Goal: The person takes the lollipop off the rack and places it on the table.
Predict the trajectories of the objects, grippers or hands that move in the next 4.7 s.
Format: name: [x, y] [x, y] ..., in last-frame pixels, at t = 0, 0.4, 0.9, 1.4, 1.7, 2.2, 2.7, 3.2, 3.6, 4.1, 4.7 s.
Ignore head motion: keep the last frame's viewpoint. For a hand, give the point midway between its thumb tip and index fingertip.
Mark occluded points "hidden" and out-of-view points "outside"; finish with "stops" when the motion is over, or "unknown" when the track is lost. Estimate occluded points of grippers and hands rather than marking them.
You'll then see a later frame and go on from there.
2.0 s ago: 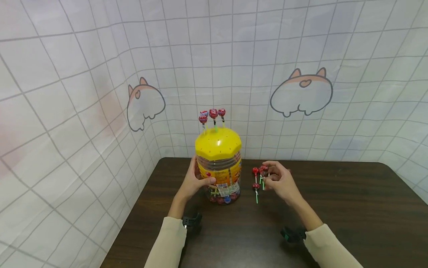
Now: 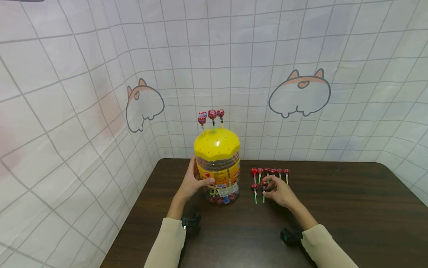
red lollipop with green stick: [213, 119] [213, 119] [213, 119] [213, 119] [213, 119] [213, 119] [213, 119] [213, 119] [213, 118] [223, 113] [240, 126]
right hand: [261, 185] [260, 185] [260, 187] [259, 187] [259, 185] [257, 170] [231, 133] [215, 120] [213, 116] [222, 113] [237, 127]

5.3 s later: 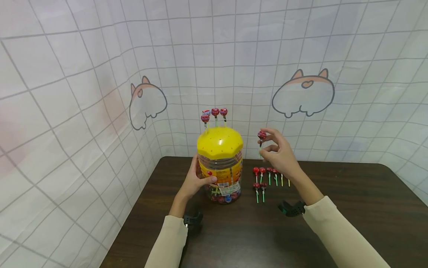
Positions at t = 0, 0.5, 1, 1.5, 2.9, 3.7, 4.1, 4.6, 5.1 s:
red lollipop with green stick: [261, 139] [269, 153] [272, 163] [275, 176] [271, 188] stops
right hand: [258, 140] [266, 152] [269, 161] [272, 174] [268, 186] [267, 188] [267, 188] [265, 162] [236, 125]

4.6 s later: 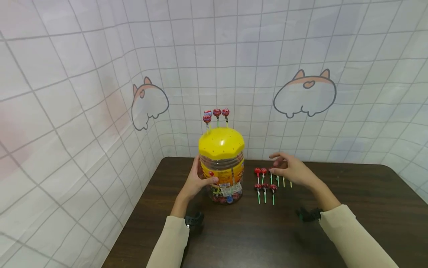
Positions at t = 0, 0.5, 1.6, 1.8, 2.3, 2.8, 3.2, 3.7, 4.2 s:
red lollipop with yellow stick: [226, 116] [226, 116] [232, 109] [237, 111] [247, 118] [256, 126] [261, 131] [265, 137] [272, 145]
right hand: [267, 163] [238, 125] [230, 109] [235, 111] [245, 118] [253, 126] [257, 131] [262, 137] [268, 145]

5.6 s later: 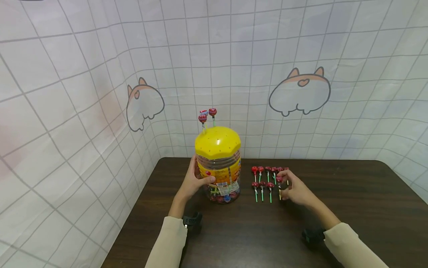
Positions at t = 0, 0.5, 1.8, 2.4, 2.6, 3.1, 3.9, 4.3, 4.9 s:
right hand: [275, 182] [274, 185] [275, 186] [273, 187] [273, 187] [273, 182] [232, 129] [218, 117] [214, 112]

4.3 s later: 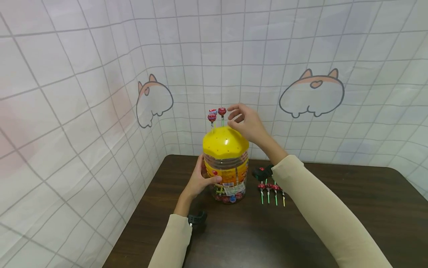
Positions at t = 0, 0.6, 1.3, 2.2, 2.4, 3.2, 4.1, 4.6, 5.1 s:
red lollipop with green stick: [222, 115] [223, 112] [256, 118] [292, 167] [295, 172] [295, 182] [293, 189] [293, 191] [292, 194]
right hand: [227, 117] [223, 111] [253, 117] [287, 163] [288, 167] [289, 178] [286, 185] [287, 187] [287, 189]

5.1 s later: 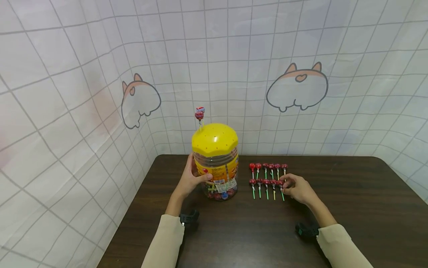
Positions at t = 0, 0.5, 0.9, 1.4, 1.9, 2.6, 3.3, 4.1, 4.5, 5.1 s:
red lollipop with yellow stick: [199, 120] [199, 120] [199, 120] [199, 120] [199, 120] [199, 120] [198, 118] [227, 119] [244, 131] [264, 151]
right hand: [277, 183] [276, 183] [277, 180] [269, 165] [225, 131] [202, 119] [199, 117] [225, 119] [240, 130] [260, 149]

